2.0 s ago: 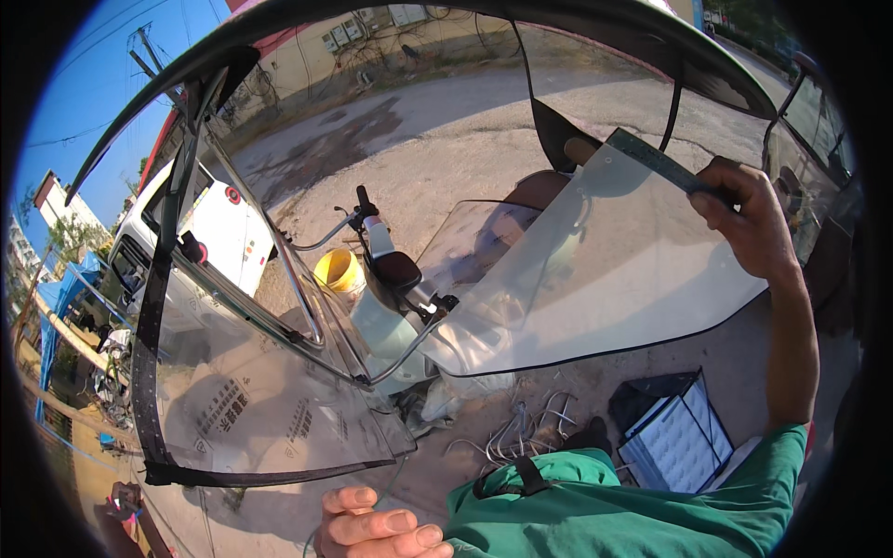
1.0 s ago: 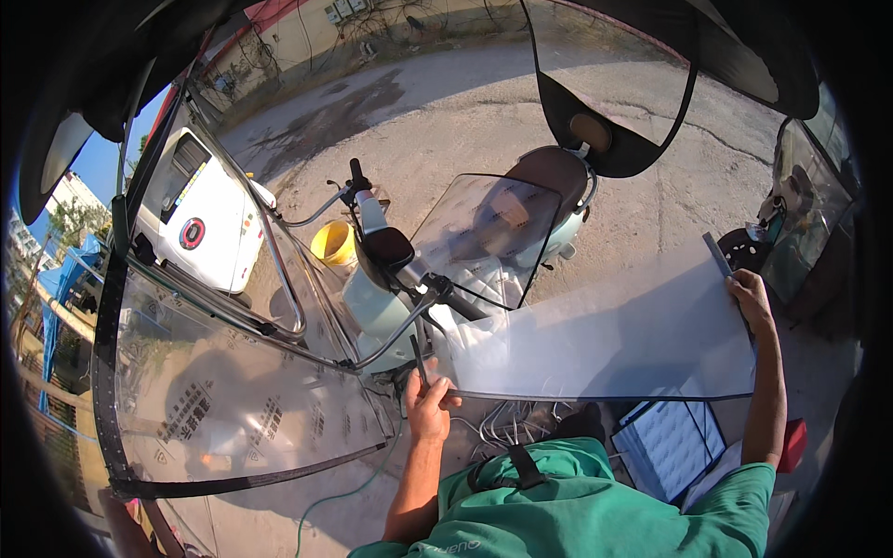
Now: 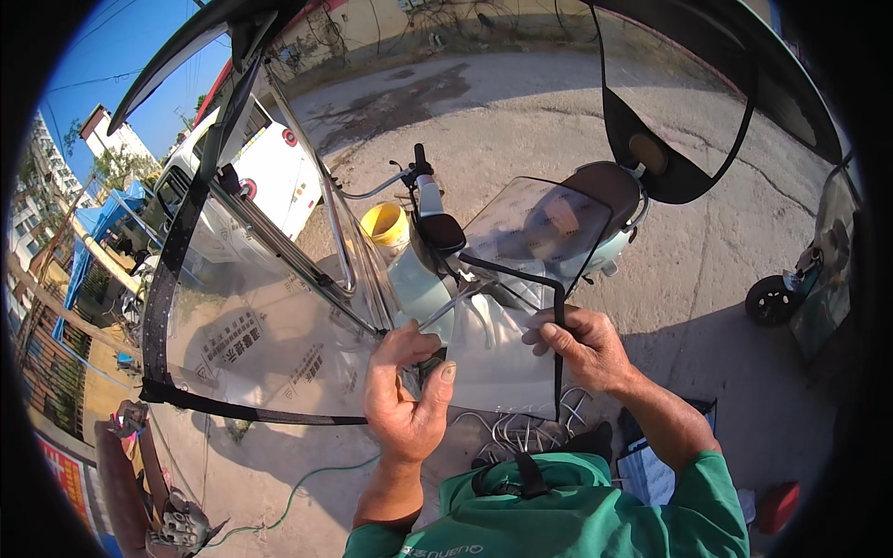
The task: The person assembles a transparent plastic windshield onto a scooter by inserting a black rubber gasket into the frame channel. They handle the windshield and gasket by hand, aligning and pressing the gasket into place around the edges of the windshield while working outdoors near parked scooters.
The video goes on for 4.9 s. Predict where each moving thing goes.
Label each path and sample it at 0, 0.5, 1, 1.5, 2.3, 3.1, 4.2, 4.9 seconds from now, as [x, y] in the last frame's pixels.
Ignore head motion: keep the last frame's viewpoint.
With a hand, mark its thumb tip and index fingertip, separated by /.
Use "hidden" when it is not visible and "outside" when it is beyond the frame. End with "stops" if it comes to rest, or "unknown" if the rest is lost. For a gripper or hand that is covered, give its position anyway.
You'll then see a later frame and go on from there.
clear plastic side panel with black trim: [500, 342] [482, 332] [438, 356] [434, 333] [438, 284] [467, 294] [427, 307] [428, 290]
clear scooter windshield with printed film and black edging: [258, 335] [258, 335] [258, 335] [258, 335] [377, 283] [345, 292] [343, 300] [346, 304]
left hand: [457, 367]/[417, 330] [432, 340]/[432, 336] [312, 499]/[280, 473] [347, 350]/[312, 331] [322, 204]/[296, 164] [336, 233]/[354, 165] [335, 211]/[331, 166] [336, 215]/[341, 169]
right hand: [543, 330]/[529, 326] [532, 313]/[512, 310] [478, 309]/[461, 298] [479, 280]/[458, 267] [490, 245]/[467, 179] [538, 219]/[514, 189] [506, 245]/[480, 203] [508, 241]/[491, 210]

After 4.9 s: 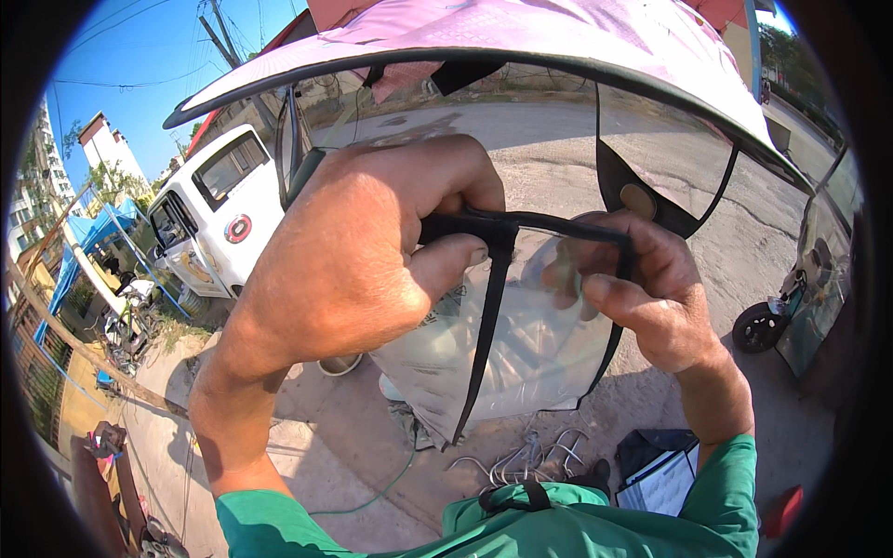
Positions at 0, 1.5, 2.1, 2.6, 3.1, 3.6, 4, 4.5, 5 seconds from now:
clear plastic side panel with black trim: [537, 324] [558, 331] [565, 309] [567, 300] [566, 300] [532, 312] [454, 331] [527, 340] [610, 318]
clear scooter windshield with printed film and black edging: [426, 342] [429, 313] [449, 312] [445, 303] [432, 293] [380, 295] [356, 298] [361, 295] [392, 302]
left hand: [459, 257]/[467, 216] [435, 262]/[449, 224] [462, 235]/[466, 202] [467, 216]/[472, 191] [459, 217]/[460, 184] [409, 220]/[410, 184] [381, 218]/[368, 171] [369, 206]/[371, 159] [402, 220]/[386, 139]
right hand: [595, 284]/[574, 260] [594, 356]/[609, 347] [619, 334]/[610, 310] [737, 143]/[688, 86] [735, 158]/[700, 115] [588, 399]/[592, 383] [545, 415]/[541, 414] [606, 402]/[602, 403] [708, 381]/[703, 378]

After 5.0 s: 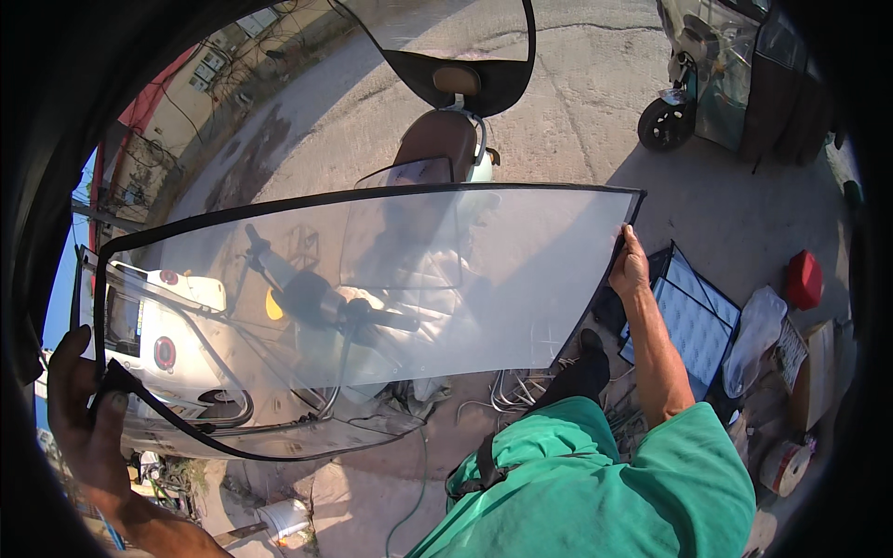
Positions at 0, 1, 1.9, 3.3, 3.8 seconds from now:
clear plastic side panel with black trim: [391, 286] [640, 251] [566, 201] [279, 333] [287, 242]
clear scooter windshield with printed film and black edging: [195, 418] [219, 401] [222, 408] [211, 411] [214, 415]
left hand: [109, 407]/[74, 346] [132, 459]/[103, 413] [139, 468]/[107, 429] [134, 449]/[103, 413] [131, 444]/[100, 404]
right hand: [623, 226]/[616, 226] [706, 114]/[693, 90] [615, 130]/[565, 47] [182, 236]/[164, 199] [181, 128]/[183, 108]

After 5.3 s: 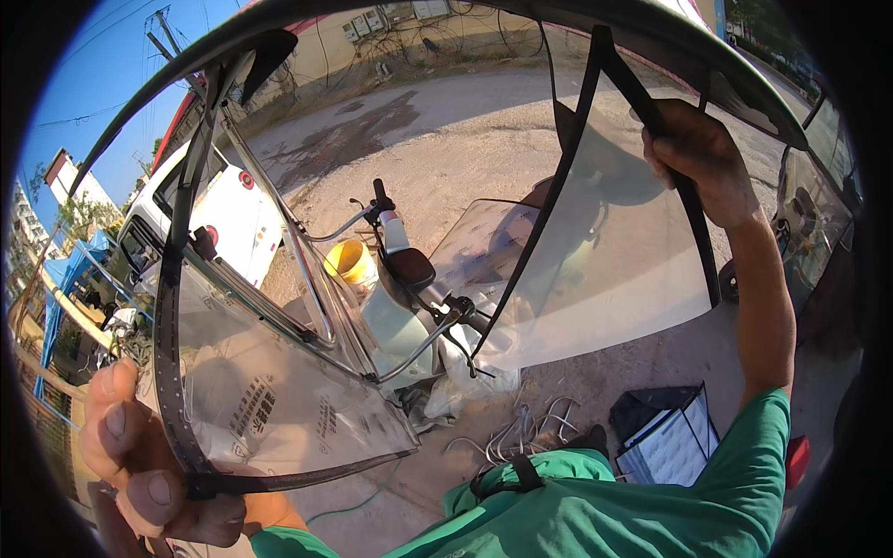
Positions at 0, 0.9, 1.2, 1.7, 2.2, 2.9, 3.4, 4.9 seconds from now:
clear plastic side panel with black trim: [607, 244] [681, 285] [670, 331] [599, 412] [597, 432] [682, 510] [662, 532] [673, 475]
left hand: [235, 518]/[171, 486] [516, 378]/[509, 369] [550, 398]/[546, 387] [596, 394]/[597, 385] [643, 381]/[648, 373] [596, 413]/[596, 411] [582, 414]/[581, 413] [567, 431]/[561, 429]
right hand: [658, 143]/[641, 127] [768, 216]/[750, 185] [745, 302]/[740, 281] [636, 388]/[636, 368] [675, 417]/[674, 408] [703, 516]/[704, 518] [693, 524]/[694, 524] [668, 477]/[669, 477]

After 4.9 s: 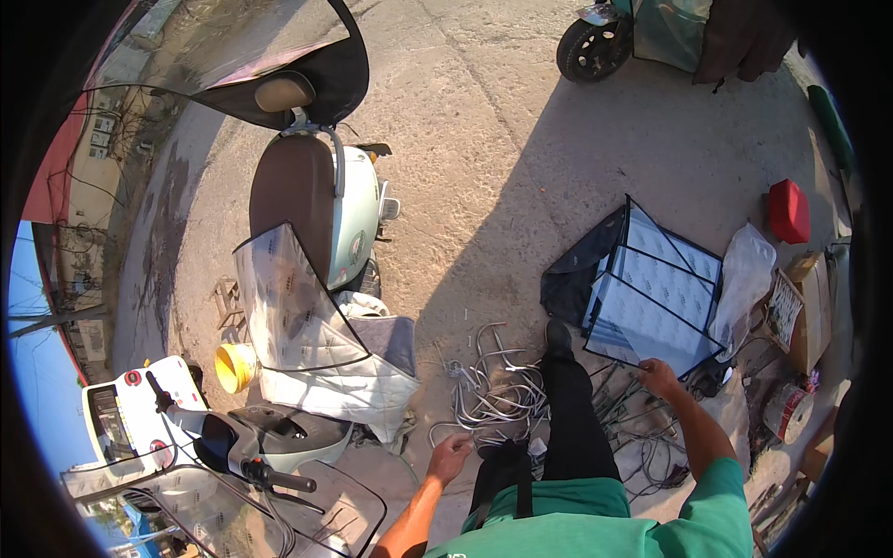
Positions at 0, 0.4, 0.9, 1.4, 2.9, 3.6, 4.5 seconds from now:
left hand: [472, 446]/[468, 438] [435, 503]/[433, 495] [467, 546]/[467, 541] [443, 536]/[446, 532] [494, 218]/[492, 226] [663, 75]/[657, 81] [738, 79]/[733, 86]
right hand: [642, 372]/[644, 365] [581, 376]/[580, 371] [534, 414]/[537, 408] [531, 425]/[532, 417] [672, 274]/[666, 277] [754, 197]/[748, 198] [754, 7]/[751, 8]

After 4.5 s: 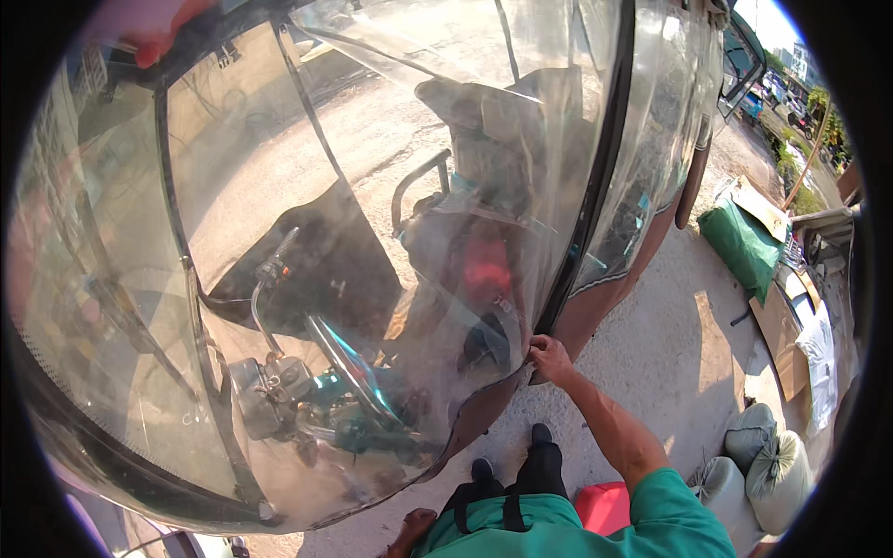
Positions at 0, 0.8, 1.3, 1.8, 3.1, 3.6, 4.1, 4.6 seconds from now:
clear and brown tricycle door curtain: [433, 265] [347, 314] [389, 480] [389, 480] hidden hidden hidden hidden
black smartphone: hidden hidden hidden hidden [466, 555] outside outside outside
left hand: [435, 516]/[434, 517] [524, 543]/[528, 541] [580, 534]/[582, 531] [579, 523]/[581, 518] [520, 551]/[520, 543] outside outside outside
right hand: [526, 350]/[526, 343] [495, 298]/[500, 280] [438, 377]/[433, 359] [450, 455]/[454, 447] [464, 555]/[479, 548] outside outside outside

